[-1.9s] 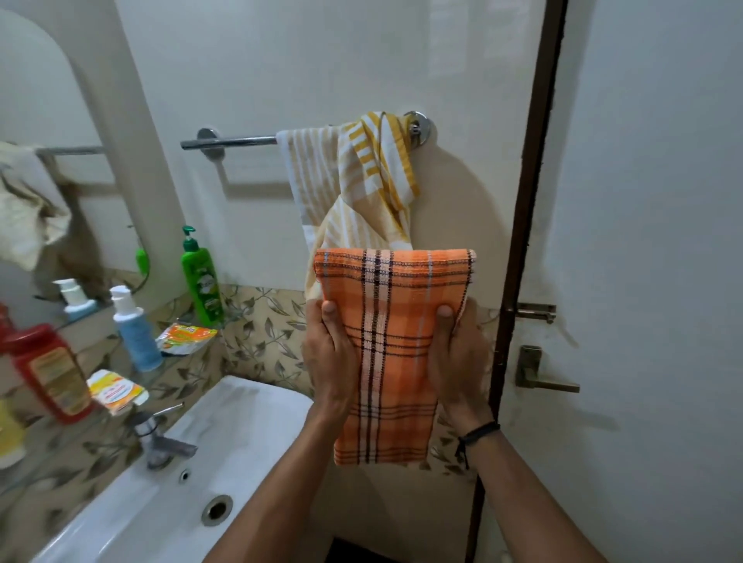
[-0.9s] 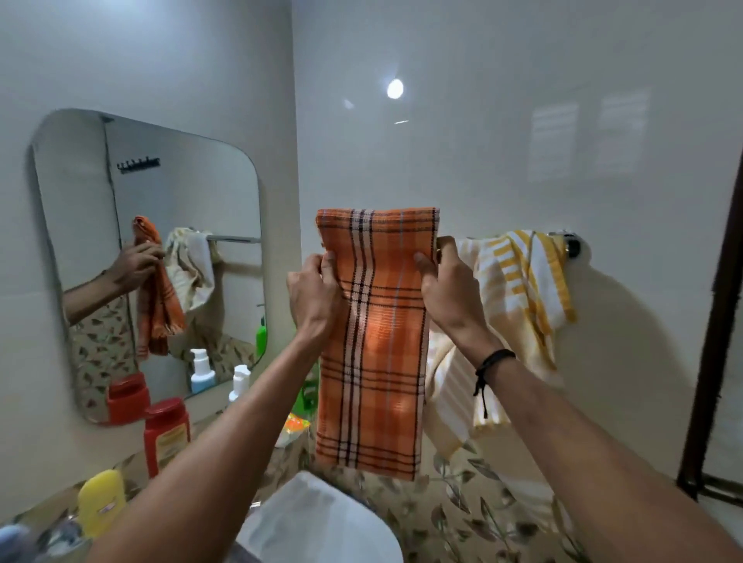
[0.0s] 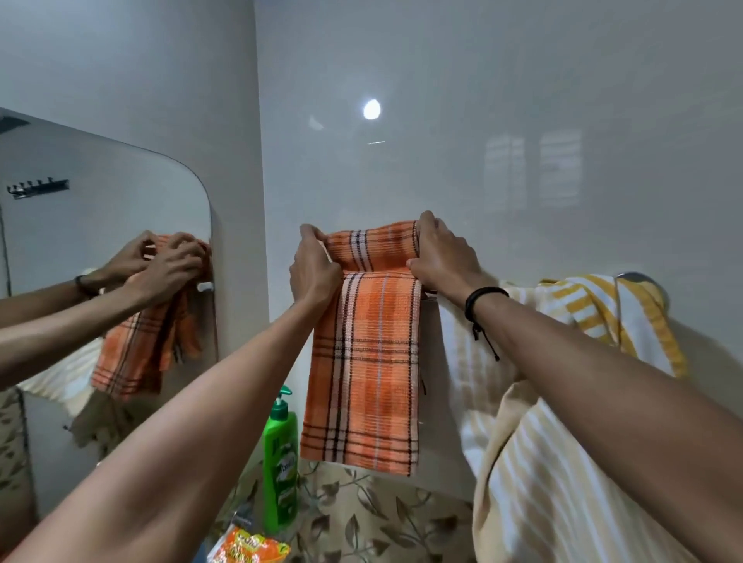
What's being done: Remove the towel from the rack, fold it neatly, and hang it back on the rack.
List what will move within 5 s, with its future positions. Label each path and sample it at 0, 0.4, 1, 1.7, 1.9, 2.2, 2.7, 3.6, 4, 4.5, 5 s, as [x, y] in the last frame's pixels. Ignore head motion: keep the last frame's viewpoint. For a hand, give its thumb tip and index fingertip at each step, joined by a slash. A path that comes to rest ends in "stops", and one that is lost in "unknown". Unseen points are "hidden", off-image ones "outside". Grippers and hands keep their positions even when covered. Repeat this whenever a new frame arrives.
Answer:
yellow and white striped towel: [557, 424] [557, 424] [557, 424] [565, 435] [566, 443] [576, 451] [647, 525] outside outside outside outside
left hand: [328, 265]/[323, 246] [360, 253]/[353, 265] [370, 261]/[366, 297] [374, 265]/[352, 287] [389, 257]/[383, 269] [482, 285]/[439, 328] [526, 328]/[555, 320] outside outside outside outside
right hand: [418, 259]/[422, 229] [392, 262]/[399, 260] [367, 276]/[395, 313] [473, 312]/[475, 305] [489, 300]/[471, 288] [524, 312]/[497, 295] [583, 395]/[578, 382] outside outside outside outside

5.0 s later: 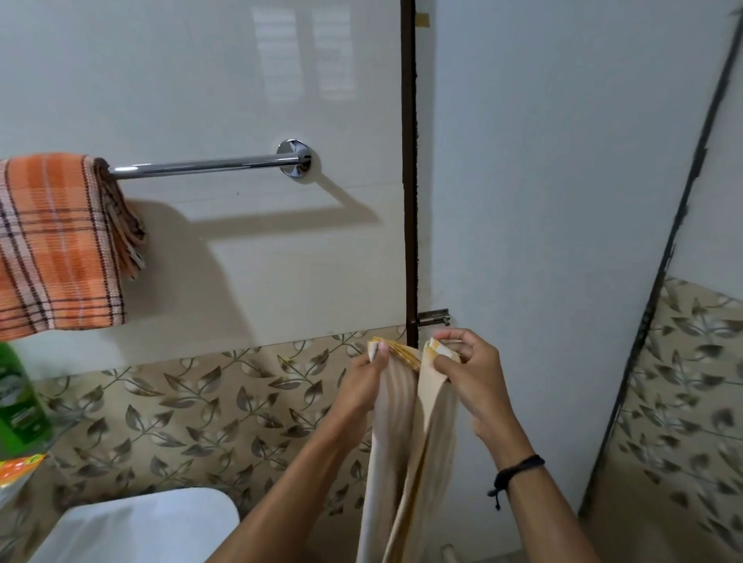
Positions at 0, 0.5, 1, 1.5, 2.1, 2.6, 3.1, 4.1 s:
yellow and white striped towel: [406, 447] [410, 455] [410, 467] [423, 478] [441, 479] [407, 457] [427, 449] [455, 486]
left hand: [387, 340]/[404, 356] [326, 349]/[319, 380] [357, 358]/[357, 378] [417, 375]/[434, 385] [437, 384]/[436, 374] [400, 355]/[419, 350] [377, 355]/[392, 347] [480, 394]/[464, 351]
right hand: [434, 365]/[431, 338] [492, 370]/[490, 351] [455, 365]/[452, 352] [428, 370]/[430, 354] [435, 366]/[420, 349] [445, 401]/[452, 367] [456, 352]/[464, 344] [431, 342]/[447, 335]

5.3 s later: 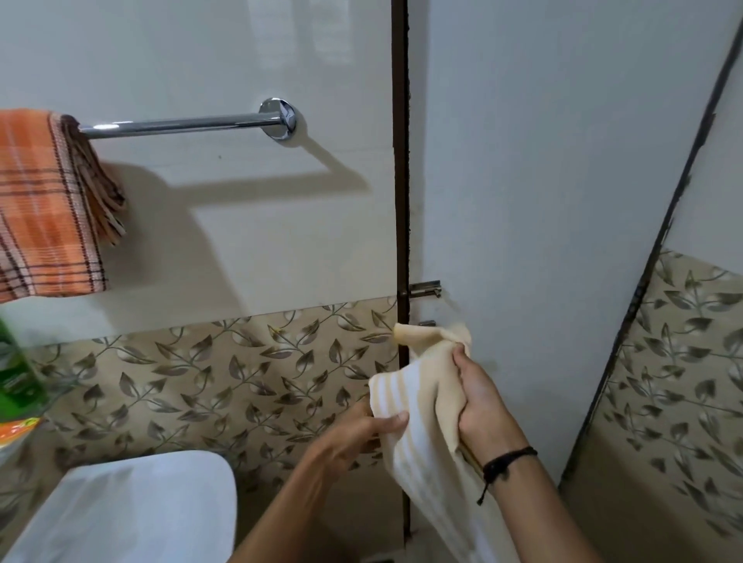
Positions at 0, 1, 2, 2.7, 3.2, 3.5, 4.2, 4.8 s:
yellow and white striped towel: [432, 435] [420, 429] [427, 419] [424, 418] [423, 422] [424, 416] [431, 423] [409, 387]
left hand: [413, 415]/[406, 409] [382, 354]/[382, 329] [377, 341]/[378, 325] [370, 328]/[376, 310] [371, 321]/[371, 308] [373, 329]/[374, 310] [392, 356]/[386, 338] [374, 338]/[372, 335]
right hand: [450, 343]/[431, 361] [465, 368]/[489, 343] [467, 345]/[484, 320] [456, 348]/[456, 320] [462, 329]/[468, 324] [445, 361]/[453, 331] [430, 316]/[431, 308] [437, 303]/[431, 296]

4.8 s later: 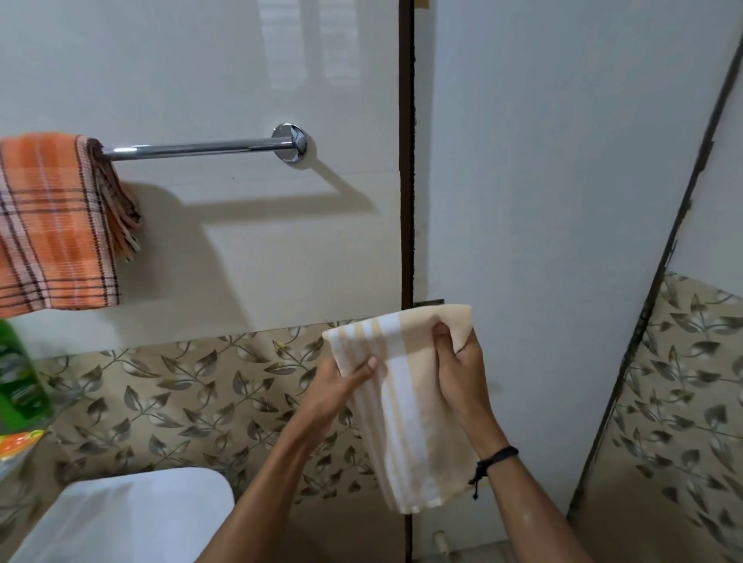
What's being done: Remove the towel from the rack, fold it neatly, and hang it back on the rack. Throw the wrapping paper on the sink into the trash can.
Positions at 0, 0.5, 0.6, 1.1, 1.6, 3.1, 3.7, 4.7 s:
yellow and white striped towel: [412, 406] [375, 393] [365, 388] [280, 285] [222, 184] [186, 233] stops
left hand: [379, 356]/[376, 353] [309, 314]/[326, 340] [297, 313]/[316, 338] [189, 192]/[200, 220] [139, 94]/[130, 108] [164, 230]/[155, 193] [88, 402]/[86, 363] outside
right hand: [441, 323]/[436, 315] [422, 301]/[430, 303] [404, 301]/[420, 299] [317, 183]/[326, 202] [233, 82]/[250, 100] [228, 225]/[235, 191] [197, 356]/[197, 336] [20, 508]/outside

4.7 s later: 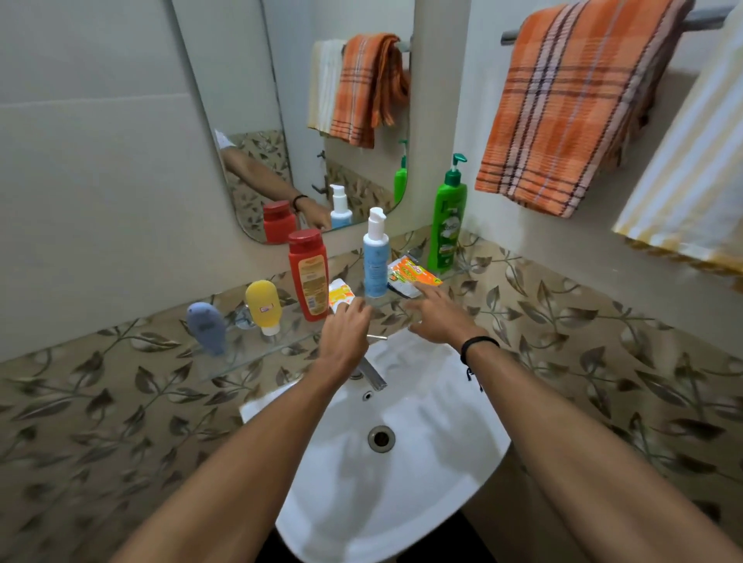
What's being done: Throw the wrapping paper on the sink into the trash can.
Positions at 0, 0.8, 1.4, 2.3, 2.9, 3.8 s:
orange and silver wrapper: [412, 276] [433, 287] [397, 365] outside outside outside
white and yellow wrapper: [340, 295] [345, 296] [336, 358] outside outside outside
left hand: [353, 336]/[365, 318] [359, 334]/[365, 316] [338, 399]/[330, 390] outside outside outside
right hand: [415, 325]/[405, 304] [424, 325]/[421, 308] [400, 381]/[402, 369] [174, 535]/[180, 546] [226, 560]/outside outside

